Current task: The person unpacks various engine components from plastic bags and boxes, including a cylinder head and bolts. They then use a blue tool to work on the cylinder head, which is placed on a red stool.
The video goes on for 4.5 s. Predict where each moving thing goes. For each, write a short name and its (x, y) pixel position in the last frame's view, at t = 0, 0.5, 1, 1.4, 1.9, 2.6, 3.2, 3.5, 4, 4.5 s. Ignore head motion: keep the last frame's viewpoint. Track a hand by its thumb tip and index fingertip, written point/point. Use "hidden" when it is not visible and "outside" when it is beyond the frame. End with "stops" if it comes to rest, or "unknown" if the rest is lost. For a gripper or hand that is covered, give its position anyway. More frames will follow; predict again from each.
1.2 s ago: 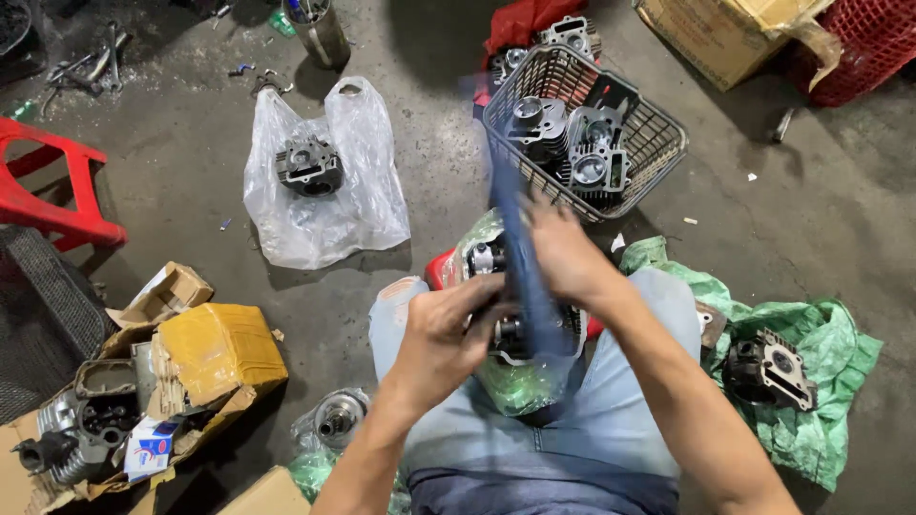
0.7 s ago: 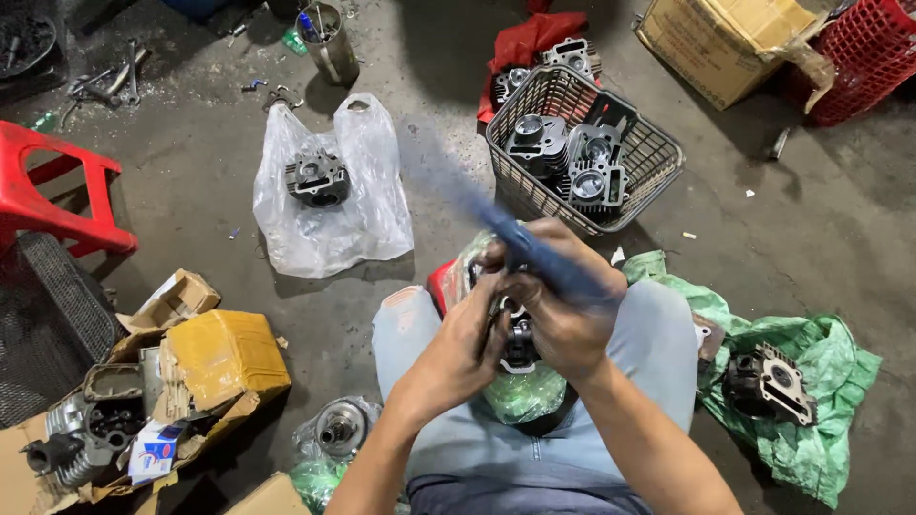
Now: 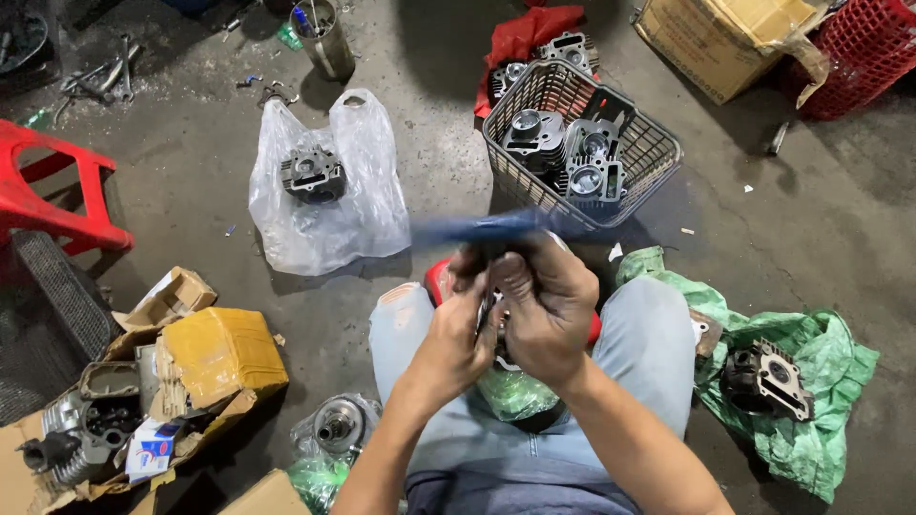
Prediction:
blue T-handle socket wrench: (490, 237) (490, 311) (500, 328) (509, 313) (515, 332) (499, 327) (491, 308) (513, 294) (492, 308) (508, 286)
left hand: (498, 310)/(501, 298) (474, 360)/(478, 355) (480, 375)/(494, 348) (486, 375)/(494, 359) (504, 371)/(504, 340) (498, 366)/(486, 351) (493, 360)/(489, 330) (488, 358)/(493, 326) (495, 356)/(491, 309) (480, 331)/(497, 296)
right hand: (485, 272)/(485, 237) (497, 338)/(491, 307) (496, 348)/(476, 310) (495, 334)/(485, 288) (499, 346)/(507, 312) (482, 360)/(491, 314) (489, 348)/(498, 283) (492, 336)/(505, 270) (498, 326)/(480, 288) (488, 310)/(488, 242)

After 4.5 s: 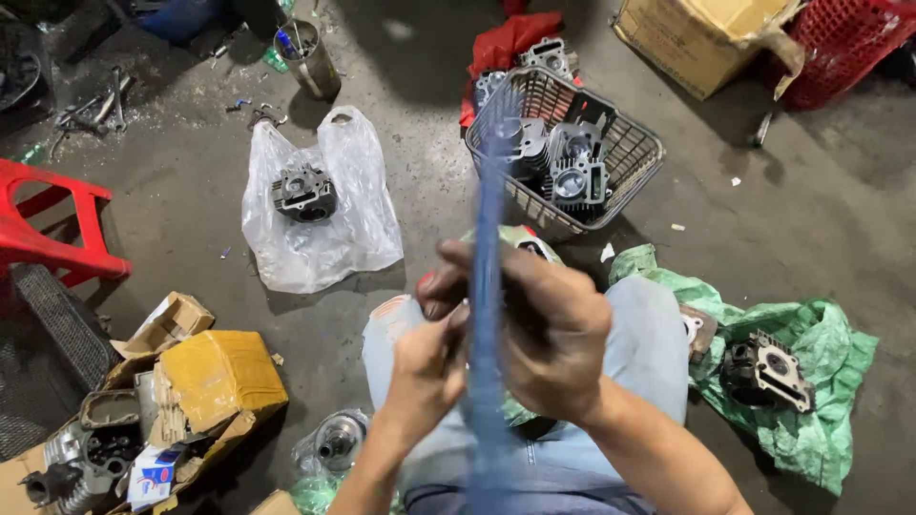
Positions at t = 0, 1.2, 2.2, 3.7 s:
blue T-handle socket wrench: (487, 293) (458, 197) (461, 184) (469, 192)
left hand: (467, 339)/(481, 303) (476, 273)/(470, 260) (472, 277)/(471, 262) (482, 276)/(462, 255)
right hand: (464, 318)/(455, 252) (454, 214)/(432, 207) (453, 201)/(443, 193) (449, 212)/(456, 186)

